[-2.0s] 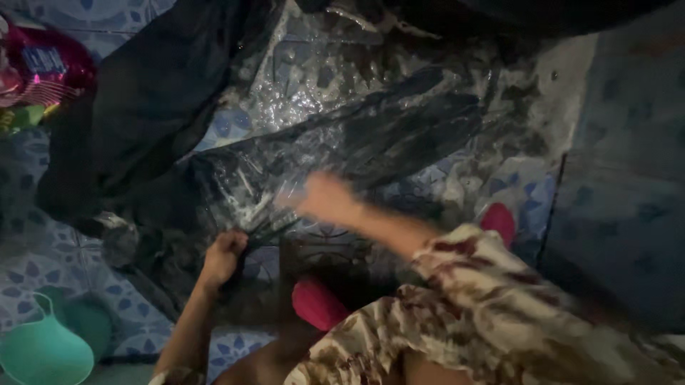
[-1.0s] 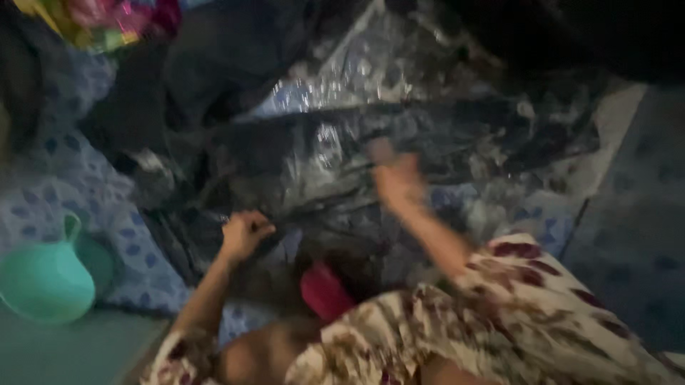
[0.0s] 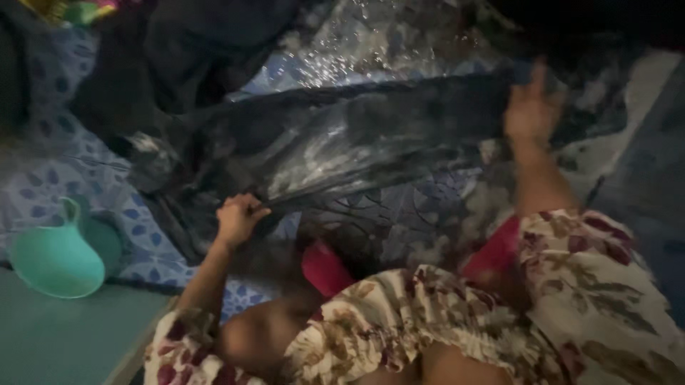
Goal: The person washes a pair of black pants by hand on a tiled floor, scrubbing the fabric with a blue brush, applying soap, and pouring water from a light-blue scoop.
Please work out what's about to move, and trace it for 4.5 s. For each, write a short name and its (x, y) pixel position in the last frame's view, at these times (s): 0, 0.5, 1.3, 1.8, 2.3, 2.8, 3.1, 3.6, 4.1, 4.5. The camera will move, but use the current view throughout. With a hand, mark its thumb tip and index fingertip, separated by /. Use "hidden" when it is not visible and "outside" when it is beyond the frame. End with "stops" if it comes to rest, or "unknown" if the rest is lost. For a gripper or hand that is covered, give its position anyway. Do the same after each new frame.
black pants: (225, 139) (244, 136) (254, 128) (253, 137) (253, 140) (252, 141) (252, 141) (267, 130) (260, 131) (294, 97)
blue scrub brush: (524, 77) (478, 87) (375, 155) (327, 184) (373, 144) (566, 115) (477, 113) (500, 74) (419, 57) outside
left hand: (269, 214)/(257, 212) (272, 213)/(264, 211) (273, 163)/(265, 168) (264, 177)/(253, 184) (271, 178)/(260, 182) (260, 184)/(249, 189) (251, 182)/(240, 185) (165, 123)/(149, 123) (203, 148)/(140, 127) (225, 147)/(142, 119)
right hand: (476, 92)/(489, 78) (428, 108)/(423, 88) (372, 153)/(391, 131) (343, 170)/(365, 157) (373, 162)/(368, 147) (535, 110)/(544, 117) (476, 114)/(494, 120) (495, 99)/(522, 66) (420, 78)/(434, 47) outside

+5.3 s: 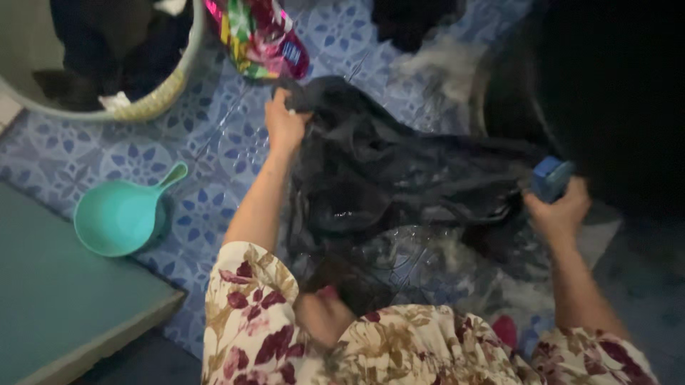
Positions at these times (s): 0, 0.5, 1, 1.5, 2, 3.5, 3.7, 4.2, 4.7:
black pants: (380, 171) (361, 116) (355, 153) (349, 199) (347, 200) (354, 217) stops
blue scrub brush: (550, 179) (478, 214) (523, 224) (494, 311) (502, 202) (447, 256) (423, 266) stops
light-blue plastic scoop: (118, 217) (118, 217) (118, 217) (118, 217) (118, 217) (118, 217) (118, 217) (183, 182) (464, 101)
left hand: (310, 110)/(293, 93) (255, 170)/(239, 155) (283, 178)/(287, 154) (258, 283)/(258, 280) (281, 261)/(288, 231) (185, 187)/(205, 184) (119, 228)/(168, 207) (217, 202)/(215, 194) (378, 194)/(378, 177)
right hand: (530, 193)/(559, 183) (487, 228)/(497, 200) (539, 242)/(551, 215) (498, 348)/(503, 342) (491, 203)/(500, 196) (449, 268)/(474, 251) (424, 276)/(441, 255) (378, 258)/(392, 225) (500, 122)/(504, 107)

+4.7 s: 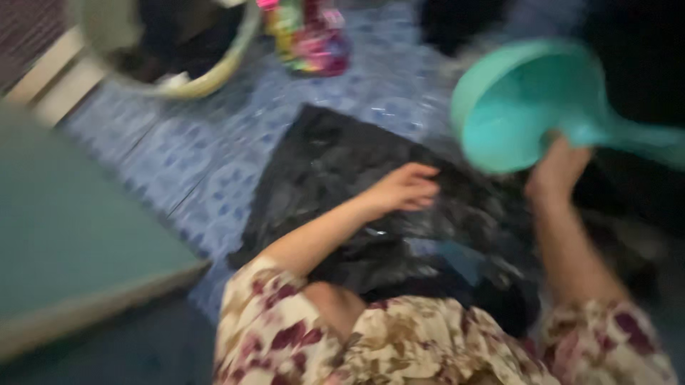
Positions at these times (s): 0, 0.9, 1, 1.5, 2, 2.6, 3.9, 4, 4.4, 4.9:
blue scrub brush: (460, 260) (460, 260) (460, 260) (464, 256) (407, 195) (410, 174) (355, 125) (355, 125) (355, 125) hidden
light-blue plastic scoop: (530, 107) (572, 137) (514, 132) (401, 151) (421, 132) (261, 168) (205, 174) stops
left hand: (432, 185)/(432, 172) (422, 170)/(420, 168) (419, 158)/(417, 159) (392, 189)/(400, 182) (412, 162)/(405, 149) (301, 183)/(301, 179) (346, 174)/(336, 158) (345, 174)/(335, 159) (337, 171)/(327, 155) (332, 170)/(323, 153)
right hand: (562, 132)/(567, 119) (626, 120)/(608, 137) (557, 121)/(550, 131) (466, 285)/(480, 243) (429, 177)/(427, 174) (450, 183)/(443, 178) (342, 64)/(344, 61) (338, 62)/(338, 58) (332, 59)/(333, 56) (376, 150)/(379, 153)

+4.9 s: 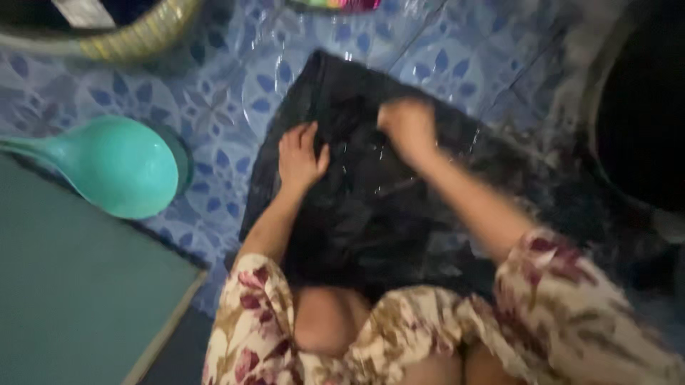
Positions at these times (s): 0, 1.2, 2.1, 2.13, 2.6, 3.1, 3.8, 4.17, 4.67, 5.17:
black pants: (391, 187) (414, 192) (421, 208) (415, 209) (416, 211) (427, 208) (435, 205) (428, 206) (423, 199) (430, 205)
blue scrub brush: hidden (537, 218) (492, 189) (508, 187) (468, 231) (480, 195) (565, 150) (450, 149) (530, 167) (550, 202)
left hand: (327, 144)/(315, 121) (343, 156)/(333, 145) (332, 175)/(316, 162) (331, 176)/(314, 162) (330, 180)/(317, 166) (350, 196)/(339, 187) (334, 196)/(327, 186) (338, 201)/(334, 197) (327, 188)/(319, 187) (201, 204)/(245, 177)
right hand: (387, 119)/(389, 123) (474, 209)/(484, 192) (429, 183)/(440, 174) (441, 178)/(454, 178) (428, 217)/(437, 205) (434, 189)/(450, 174) (469, 143)/(482, 153) (391, 159)/(403, 128) (463, 140)/(484, 118) (477, 189)/(496, 174)

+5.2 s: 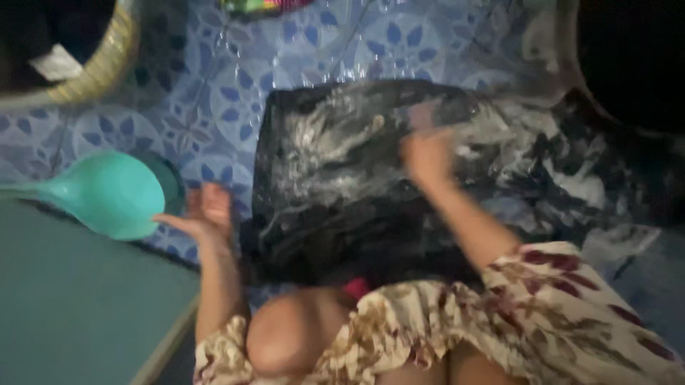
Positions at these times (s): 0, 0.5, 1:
blue scrub brush: (422, 120) (393, 128) (427, 109)
light-blue plastic scoop: (111, 195) (201, 157) (234, 130)
left hand: (158, 218)/(202, 191) (246, 170)/(244, 161) (263, 151)/(264, 140)
right hand: (414, 140)/(424, 117) (397, 150)/(399, 117) (407, 126)/(399, 104)

